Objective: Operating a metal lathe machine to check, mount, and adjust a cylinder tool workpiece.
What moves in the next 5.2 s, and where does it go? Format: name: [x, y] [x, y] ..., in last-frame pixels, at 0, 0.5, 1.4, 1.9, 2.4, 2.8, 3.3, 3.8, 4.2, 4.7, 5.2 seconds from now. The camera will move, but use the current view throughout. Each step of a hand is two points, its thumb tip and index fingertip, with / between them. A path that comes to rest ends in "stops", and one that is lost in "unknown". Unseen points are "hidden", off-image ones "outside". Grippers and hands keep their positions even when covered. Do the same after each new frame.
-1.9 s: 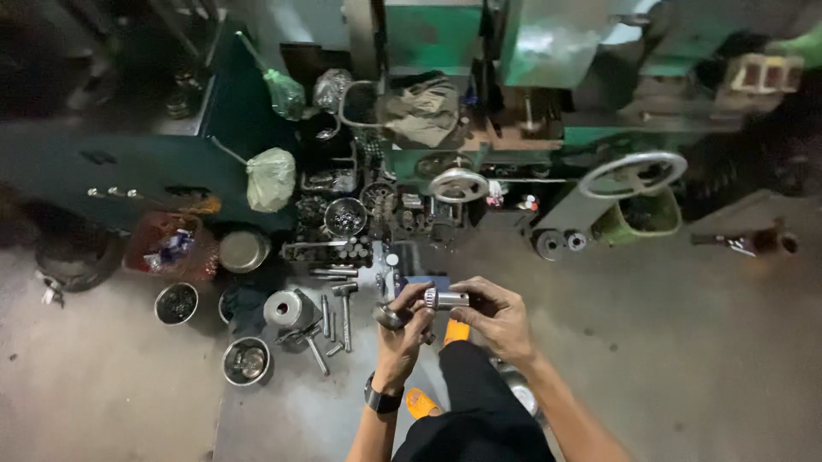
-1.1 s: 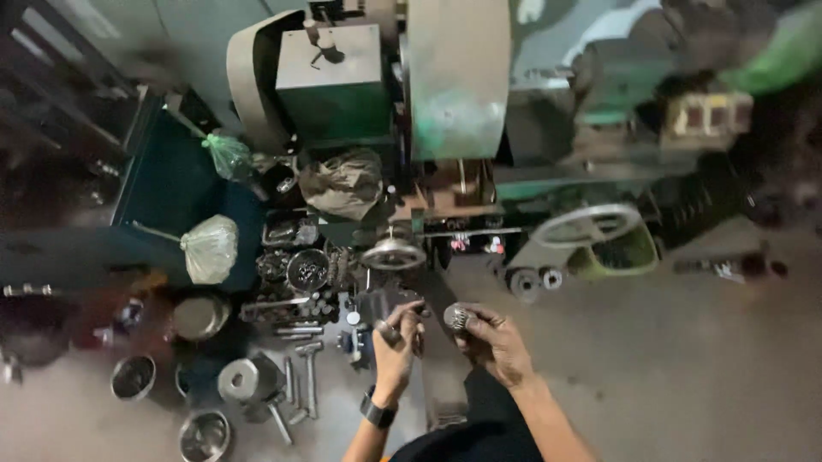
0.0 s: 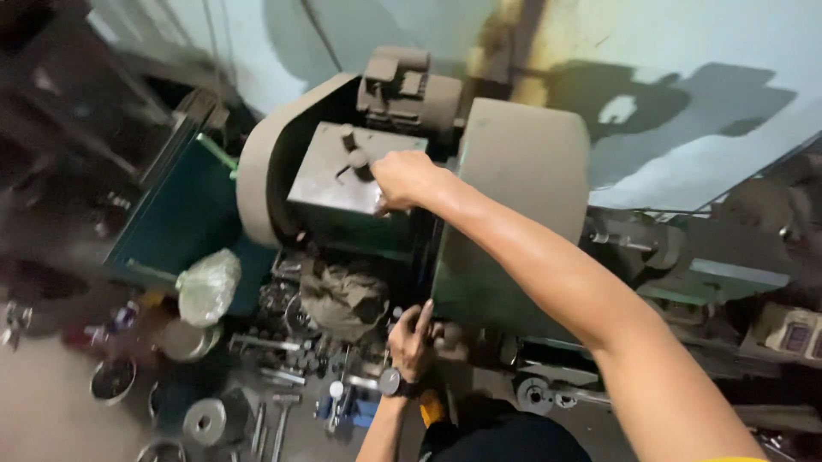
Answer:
short steel pin with roller bearing: [384, 204] hidden hidden [437, 172] stops
steel connecting rod: [434, 334] [475, 187] [518, 154] [538, 139] [477, 192] [476, 201] [528, 331] [541, 326] [554, 332] [558, 311] [557, 306]
curved green metal chuck guard: [514, 212] [528, 126] [554, 84] [572, 107] stops
round lathe chuck with fixture: hidden [455, 257] [455, 257] [455, 257] [476, 220] [488, 191] [493, 209] stops
left hand: [437, 323]/[432, 304] [477, 165]/[498, 140] [527, 28]/outside [538, 134]/[524, 111] [474, 195]/[467, 187] [474, 203]/[465, 184] [527, 321]/[527, 354] [533, 334]/[549, 356] [546, 336]/[539, 346] [561, 315]/[562, 324] [557, 307]/[558, 319]
right hand: [384, 202]/[389, 177] outside unknown

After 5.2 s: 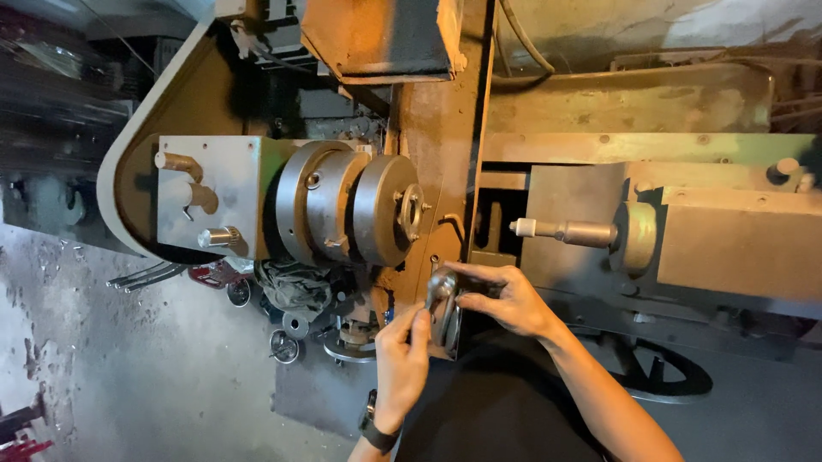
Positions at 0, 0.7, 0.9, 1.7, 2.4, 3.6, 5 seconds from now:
steel connecting rod: [434, 308] [446, 299] [444, 304] [447, 313] [442, 313] [382, 225] [385, 209]
left hand: [427, 314]/[435, 321] [438, 317]/[434, 292] [441, 319]/[436, 309] [448, 327]/[458, 332] [429, 331]/[427, 304] [377, 225]/[385, 210] [393, 215]/[398, 198]
right hand: [461, 301]/[446, 266] [465, 300]/[453, 259] [464, 302]/[451, 261] [471, 281]/[465, 247] [471, 319]/[458, 275] [477, 276]/[467, 278] [410, 248]/[431, 178]

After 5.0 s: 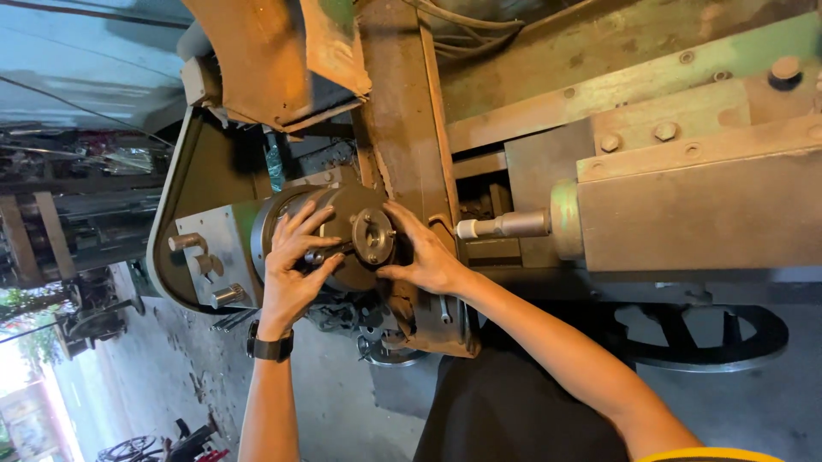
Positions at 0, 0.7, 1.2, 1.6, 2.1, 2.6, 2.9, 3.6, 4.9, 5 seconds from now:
left hand: [342, 257]/[338, 242] [345, 257]/[343, 241] [346, 259]/[338, 241] [342, 258]/[336, 243] [344, 258]/[335, 243] [345, 257]/[336, 244] [317, 242]/[307, 202] [391, 213]/[388, 201] [392, 261]/[388, 243] [393, 261]/[388, 243]
right hand: [380, 275]/[386, 203] [376, 276]/[379, 205] [376, 278]/[379, 211] [378, 276]/[380, 211] [379, 278]/[383, 213] [380, 278]/[384, 213] [383, 275]/[387, 209] [391, 270]/[396, 198] [398, 257]/[394, 202] [397, 257]/[393, 202]

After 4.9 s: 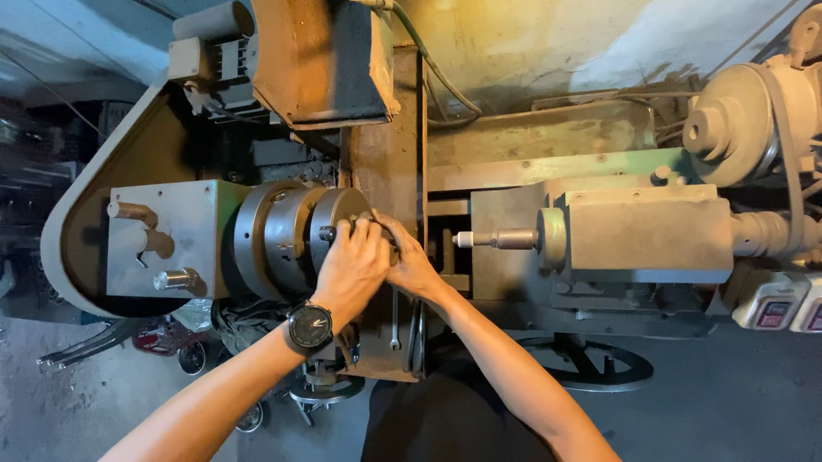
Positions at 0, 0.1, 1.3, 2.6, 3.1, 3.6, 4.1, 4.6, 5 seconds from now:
steel connecting rod: [339, 232] [339, 233] [330, 231] [302, 269] stops
small silver wrench: [394, 320] [394, 320] [394, 320] [393, 317] [375, 321] [378, 266] [371, 264] [387, 260] [382, 256]
left hand: [373, 261]/[371, 244] [374, 261]/[372, 245] [373, 253]/[379, 219] [245, 203]/[227, 189] [247, 200]/[233, 191] [247, 203]/[234, 194] [248, 200]/[230, 191] [250, 226]/[234, 215] [245, 228]/[222, 210]
right hand: [369, 264]/[376, 212] [369, 264]/[375, 212] [388, 240]/[390, 231] [398, 275]/[398, 263] [377, 330]/[375, 322] [381, 280]/[379, 248] [372, 282]/[369, 240] [385, 275]/[386, 243] [387, 273]/[381, 238]

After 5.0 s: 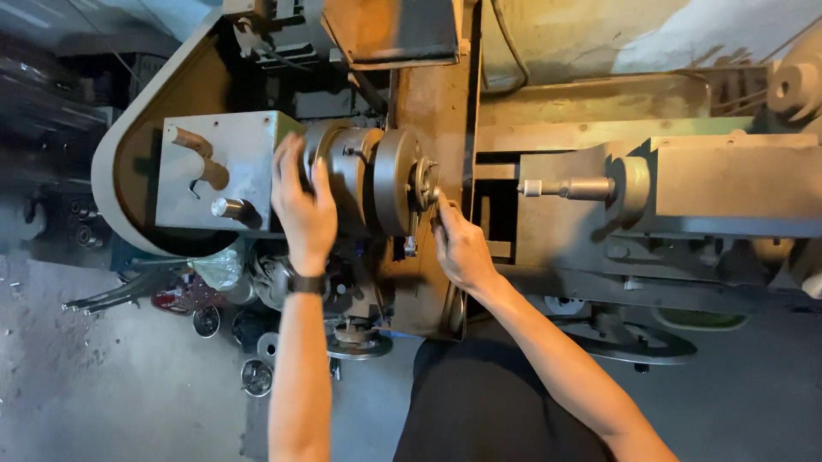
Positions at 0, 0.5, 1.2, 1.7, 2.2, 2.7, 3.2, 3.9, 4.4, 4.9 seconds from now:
round lathe chuck with fixture: [362, 178] [362, 178] [359, 175] [363, 175] [363, 174] [363, 174] [368, 169] [371, 161] [369, 176] [351, 183]
small silver wrench: [438, 209] [428, 209] [446, 207] [428, 208] [437, 268] [443, 287] stops
long dark metal rod: [449, 297] [449, 297] [449, 297] [449, 297] [449, 297] [449, 297] [451, 295] [481, 280] [512, 264] [510, 256]
left hand: [311, 163]/[291, 141] [322, 137]/[302, 133] [315, 202]/[286, 188] [320, 131]/[300, 128] [321, 134]/[299, 129] [324, 135]/[300, 128] [329, 134]/[308, 128] [325, 125]/[305, 118] [350, 117]/[328, 123] [342, 261]/[326, 249]
right hand: [440, 228]/[441, 188] [426, 233]/[430, 189] [442, 220]/[447, 187] [423, 229]/[426, 188] [438, 247]/[440, 240] [450, 261]/[452, 239] [449, 263]/[454, 247] [469, 307]/[470, 298] [501, 274]/[500, 269] [495, 264]/[493, 262]

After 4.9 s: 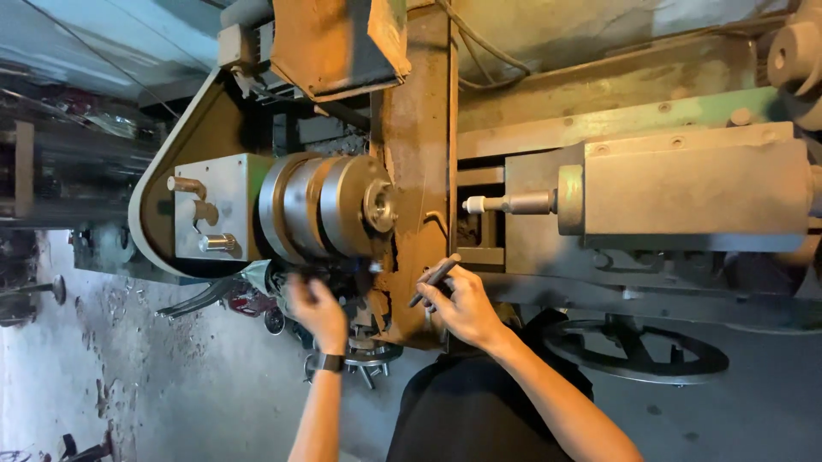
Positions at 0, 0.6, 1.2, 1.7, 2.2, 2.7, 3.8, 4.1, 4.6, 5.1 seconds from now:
round lathe chuck with fixture: [325, 205] [331, 210] [329, 207] [330, 204] [330, 205] [331, 201] [333, 203] [338, 202] [320, 207] [302, 214]
long dark metal rod: [435, 280] [437, 276] [359, 129] [349, 118] [401, 128] [439, 212] [361, 111] [378, 99] [407, 116] [413, 140]
left hand: [314, 278]/[301, 267] [319, 271]/[298, 266] [290, 160]/[279, 160] [286, 156]/[274, 160] [287, 180]/[273, 173] [333, 284]/[315, 274] [296, 154]/[283, 160] [301, 152]/[283, 158] [296, 241]/[272, 231] [266, 235]/[242, 225]
right hand: [420, 288]/[421, 285] [424, 281]/[425, 282] [355, 130]/[372, 140] [351, 103]/[363, 116] [395, 123]/[399, 133] [427, 213]/[428, 214] [359, 105]/[371, 120] [376, 97]/[382, 110] [404, 107]/[409, 124] [409, 132]/[415, 142]

